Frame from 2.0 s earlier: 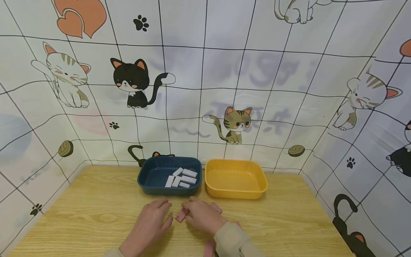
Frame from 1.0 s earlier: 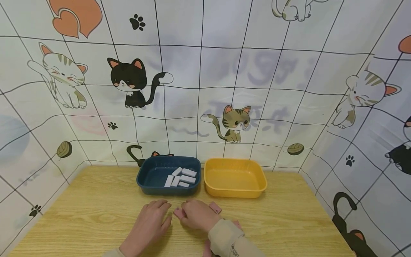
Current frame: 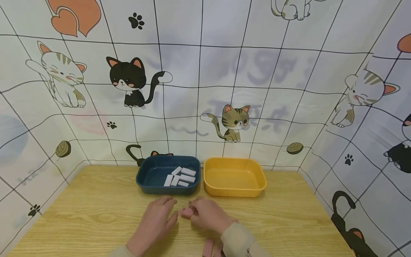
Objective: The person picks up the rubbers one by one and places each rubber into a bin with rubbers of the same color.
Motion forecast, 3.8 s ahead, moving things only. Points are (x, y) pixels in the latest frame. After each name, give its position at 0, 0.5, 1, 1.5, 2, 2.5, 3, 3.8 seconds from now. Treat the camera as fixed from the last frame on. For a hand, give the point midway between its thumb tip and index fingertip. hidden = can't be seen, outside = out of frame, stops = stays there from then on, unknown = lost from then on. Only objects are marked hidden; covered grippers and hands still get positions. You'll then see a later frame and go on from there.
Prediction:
pink rubber: (187, 212) (200, 200) (210, 188) (215, 181) (215, 179) (213, 181) stops
left hand: (178, 208) (183, 205) (189, 203) (194, 202) (198, 202) stops
right hand: (194, 217) (207, 205) (216, 193) (219, 185) (217, 181) (214, 183) (213, 183) (217, 185)

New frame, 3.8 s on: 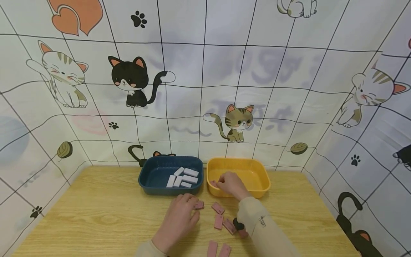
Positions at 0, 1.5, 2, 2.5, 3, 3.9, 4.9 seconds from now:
pink rubber: (199, 206) (199, 206) (199, 206) (198, 205) (198, 207) (207, 202) (222, 189)
left hand: (200, 206) (193, 202) (190, 202) (190, 204) (192, 205) (195, 206) (204, 206)
right hand: (220, 186) (208, 196) (204, 203) (204, 207) (205, 210) (214, 205) (229, 193)

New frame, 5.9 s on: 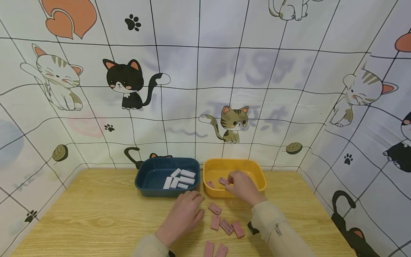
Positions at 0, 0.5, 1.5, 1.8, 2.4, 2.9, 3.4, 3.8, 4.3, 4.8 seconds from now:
left hand: (206, 204) (208, 205) (207, 206) (207, 205) (205, 204) (203, 203) (200, 205) (201, 207) (202, 213) (203, 221)
right hand: (230, 186) (229, 185) (222, 186) (223, 186) (224, 183) (225, 184) (225, 194) (229, 207) (230, 225) (224, 235)

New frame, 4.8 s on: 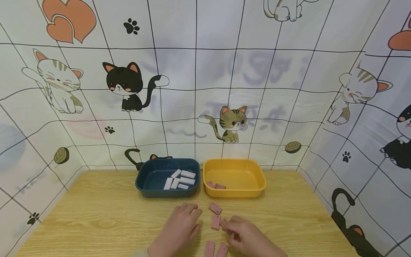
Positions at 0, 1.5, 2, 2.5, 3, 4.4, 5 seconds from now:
pink rubber: (222, 251) (222, 251) (222, 252) (223, 245) (228, 228) (232, 200) (232, 192)
left hand: (203, 220) (207, 241) (206, 241) (205, 239) (206, 236) (212, 215) (214, 210)
right hand: (224, 235) (225, 251) (227, 255) (229, 248) (233, 231) (239, 202) (238, 193)

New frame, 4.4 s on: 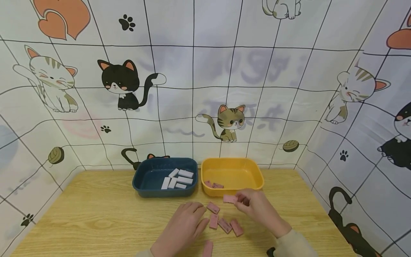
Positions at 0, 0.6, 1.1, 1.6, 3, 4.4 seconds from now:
pink rubber: (231, 199) (230, 192) (228, 185) (228, 182) (225, 179) (226, 184)
left hand: (210, 215) (212, 210) (213, 209) (215, 206) (219, 204) (218, 205)
right hand: (238, 202) (236, 193) (235, 187) (234, 183) (230, 181) (232, 179)

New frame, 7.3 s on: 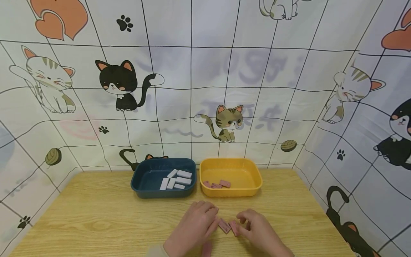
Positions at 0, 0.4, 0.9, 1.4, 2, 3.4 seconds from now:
pink rubber: (235, 228) (235, 228) (235, 228) (235, 227) (236, 222) (234, 193)
right hand: (238, 225) (238, 228) (236, 231) (236, 231) (238, 225) (239, 196)

